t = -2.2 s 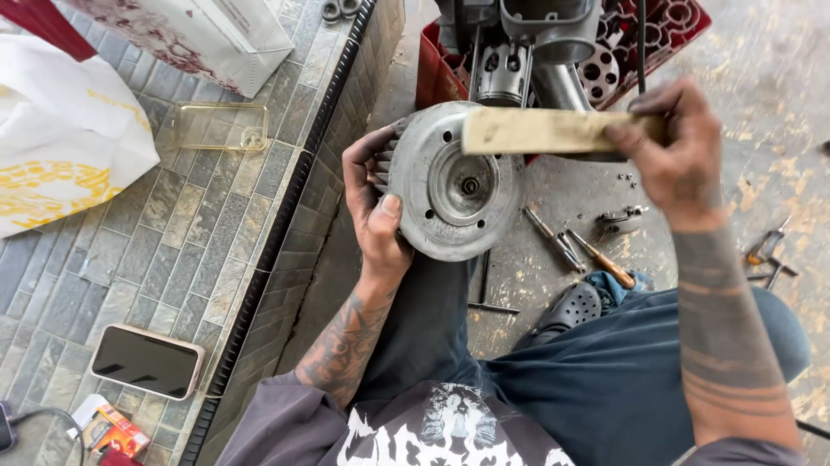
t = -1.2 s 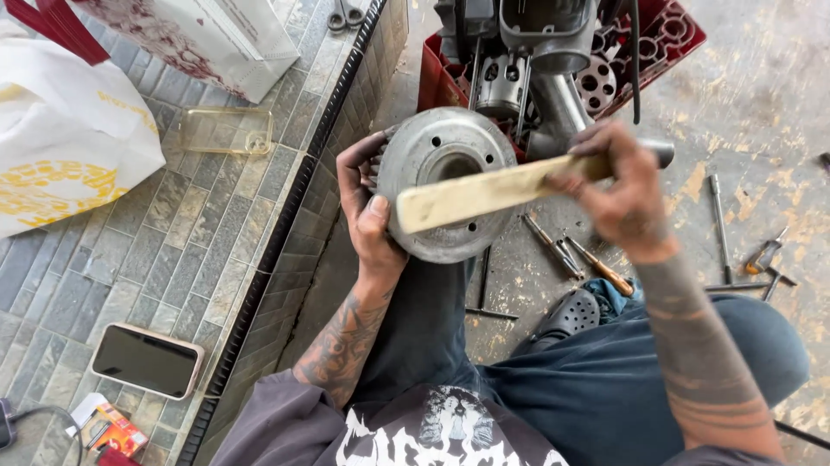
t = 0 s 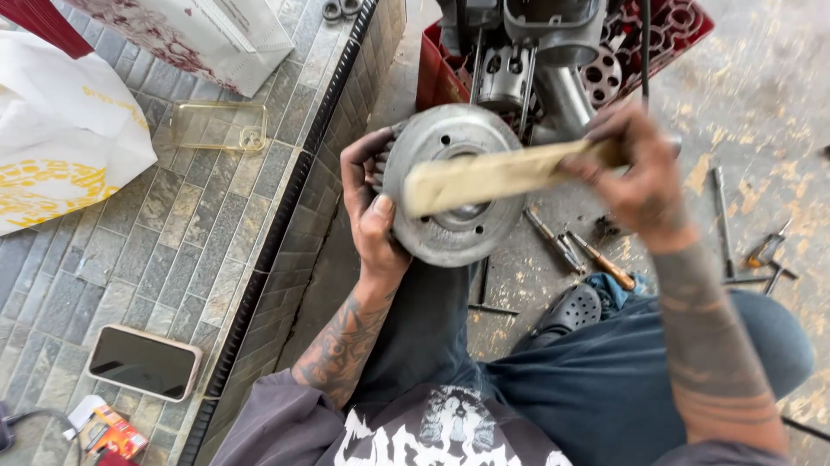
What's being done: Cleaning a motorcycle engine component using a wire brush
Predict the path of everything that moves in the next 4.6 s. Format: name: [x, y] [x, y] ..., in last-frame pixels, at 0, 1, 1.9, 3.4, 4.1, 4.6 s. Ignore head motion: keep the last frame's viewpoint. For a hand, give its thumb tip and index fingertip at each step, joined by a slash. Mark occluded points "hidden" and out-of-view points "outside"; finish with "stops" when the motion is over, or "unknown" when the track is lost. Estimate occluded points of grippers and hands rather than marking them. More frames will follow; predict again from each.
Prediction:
wooden-handled wire brush: [516, 172] [538, 151] [500, 224] [484, 230] [555, 150] [473, 236]
right hand: [566, 160]/[596, 143] [582, 150]/[602, 137] [568, 185]/[586, 166] [543, 197]/[559, 174] [582, 154]/[605, 138] [537, 208]/[554, 186]

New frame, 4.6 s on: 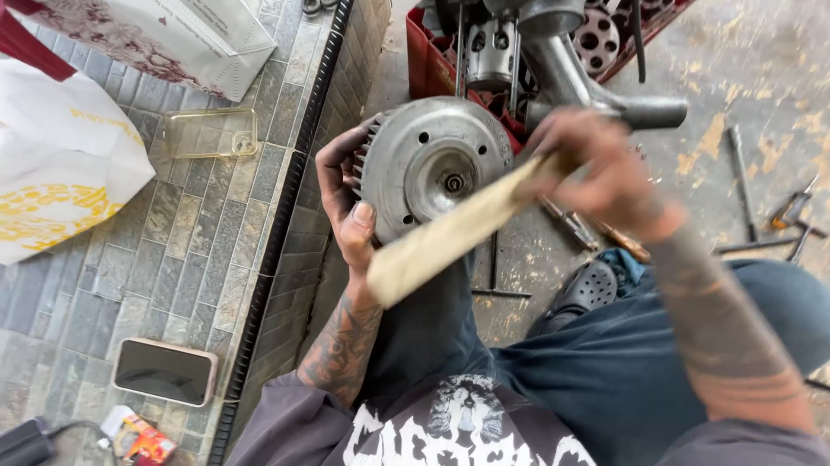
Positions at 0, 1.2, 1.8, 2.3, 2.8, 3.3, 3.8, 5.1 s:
wooden-handled wire brush: [469, 223] [503, 160] [517, 157] [468, 232] [515, 168] [540, 141] [483, 217] [546, 113]
left hand: [368, 210]/[365, 136] [370, 210]/[365, 137] [369, 209]/[369, 136] [358, 205]/[360, 135] [355, 205]/[356, 133] [357, 204]/[354, 135] [349, 199]/[349, 132] [360, 205]/[361, 135]
right hand: [532, 189]/[549, 164] [561, 144]/[572, 134] [573, 145]/[587, 129] [541, 186]/[552, 164] [559, 155]/[582, 135] [574, 143]/[589, 125] [546, 180]/[562, 159] [578, 116]/[602, 99]

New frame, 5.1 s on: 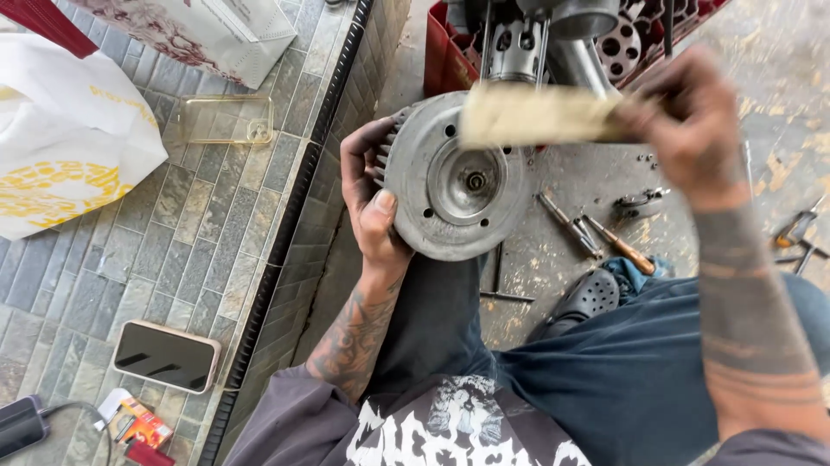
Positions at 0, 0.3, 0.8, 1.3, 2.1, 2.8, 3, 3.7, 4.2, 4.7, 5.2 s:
round finned metal cylinder head: [454, 176] [457, 179] [462, 173] [466, 178] [468, 181] [466, 185] [472, 181] [472, 186] [470, 183] [470, 184] [446, 191]
wooden-handled wire brush: [571, 115] [558, 116] [528, 102] [508, 130] [493, 146] [510, 119] [520, 106] [480, 159] [522, 106] [527, 96] [739, 12]
left hand: [387, 198]/[389, 127] [385, 210]/[388, 134] [395, 200]/[388, 131] [399, 209]/[391, 134] [405, 204]/[392, 133] [403, 211]/[399, 135] [409, 207]/[396, 143] [410, 213]/[391, 158] [410, 210]/[400, 142] [411, 211]/[400, 144] [369, 214]/[374, 141]
right hand: [604, 120]/[629, 104] [595, 124]/[618, 108] [581, 113]/[608, 105] [570, 131]/[592, 123] [563, 139]/[588, 129] [574, 126]/[604, 121] [573, 121]/[602, 117] [562, 141]/[594, 132] [584, 117]/[612, 116] [579, 117]/[607, 118] [760, 61]/[741, 84]

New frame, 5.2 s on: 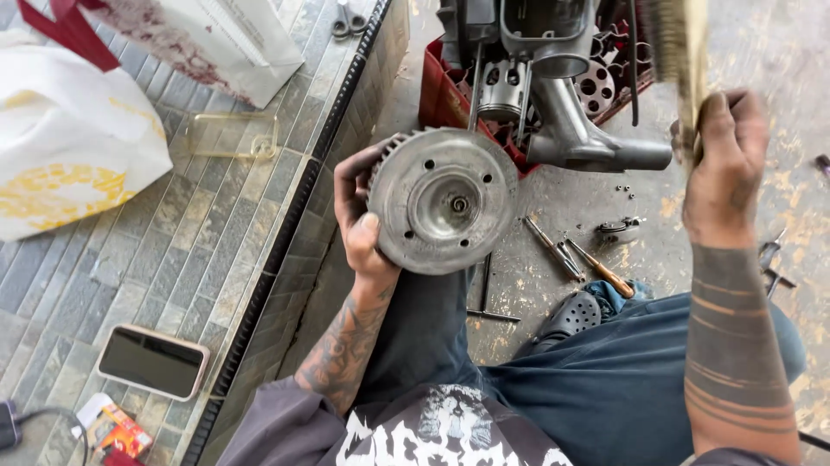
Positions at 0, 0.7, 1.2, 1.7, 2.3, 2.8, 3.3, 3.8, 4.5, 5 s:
round finned metal cylinder head: [442, 201] [554, 227] [616, 248] [542, 289] [450, 181] [462, 183] hidden hidden hidden hidden
wooden-handled wire brush: [690, 65] [682, 96] [756, 142] [581, 149] [748, 95] [577, 211] [568, 194] [567, 214] [621, 190] [548, 240]
left hand: [375, 217]/[380, 155] [478, 200]/[500, 138] [557, 209]/[586, 149] [493, 222]/[545, 253] [388, 151]/[441, 146] [387, 151]/[459, 153] unknown
right hand: [709, 105]/[696, 124] [670, 185]/[611, 164] [684, 205]/[671, 199] [570, 232]/[573, 222] [687, 166]/[700, 107] [590, 166]/[599, 186] [588, 154]/[605, 157] [588, 178]/[605, 183] [642, 158]/[655, 168] [552, 209]/[572, 214]

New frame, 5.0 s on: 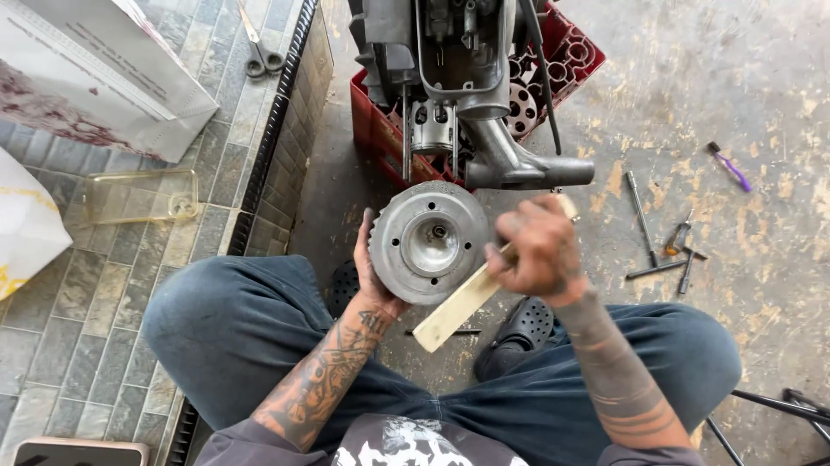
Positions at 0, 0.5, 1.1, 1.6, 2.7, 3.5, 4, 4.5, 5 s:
wooden-handled wire brush: [489, 277] [554, 217] [520, 241] [513, 257] [480, 281] [541, 224] [486, 284] [551, 234] [493, 281]
right hand: [489, 246]/[507, 248] [565, 186]/[580, 196] [533, 211]/[546, 217] [523, 222]/[534, 229] [475, 253]/[496, 256] [550, 195]/[569, 208] [483, 255]/[502, 258] [559, 207]/[575, 216] [493, 252]/[512, 257]

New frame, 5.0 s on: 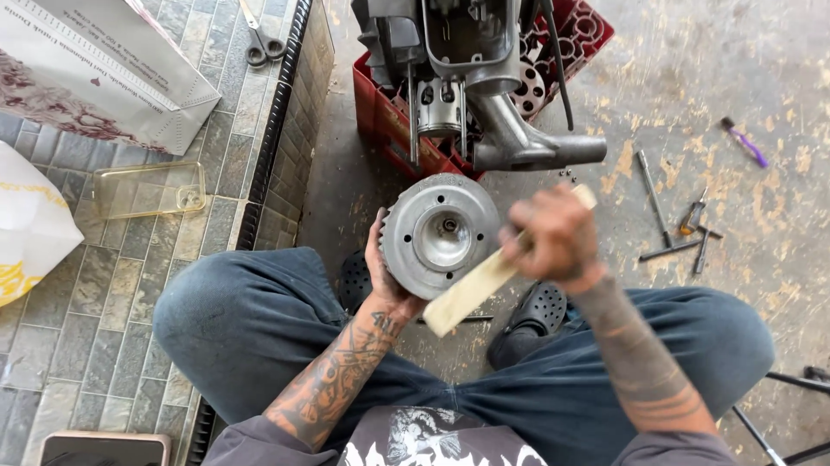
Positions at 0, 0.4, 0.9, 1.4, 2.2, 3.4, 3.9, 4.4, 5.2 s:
wooden-handled wire brush: [506, 261] [544, 224] [501, 270] [555, 215] [494, 273] [560, 220] [530, 244] [530, 249] [556, 221]
right hand: [505, 232]/[524, 237] [548, 192]/[566, 205] [497, 239]/[520, 242] [563, 184]/[581, 194] [491, 242]/[513, 245] [573, 195]/[586, 201] [531, 214]/[549, 220] [533, 216]/[549, 224] [564, 192]/[581, 204]

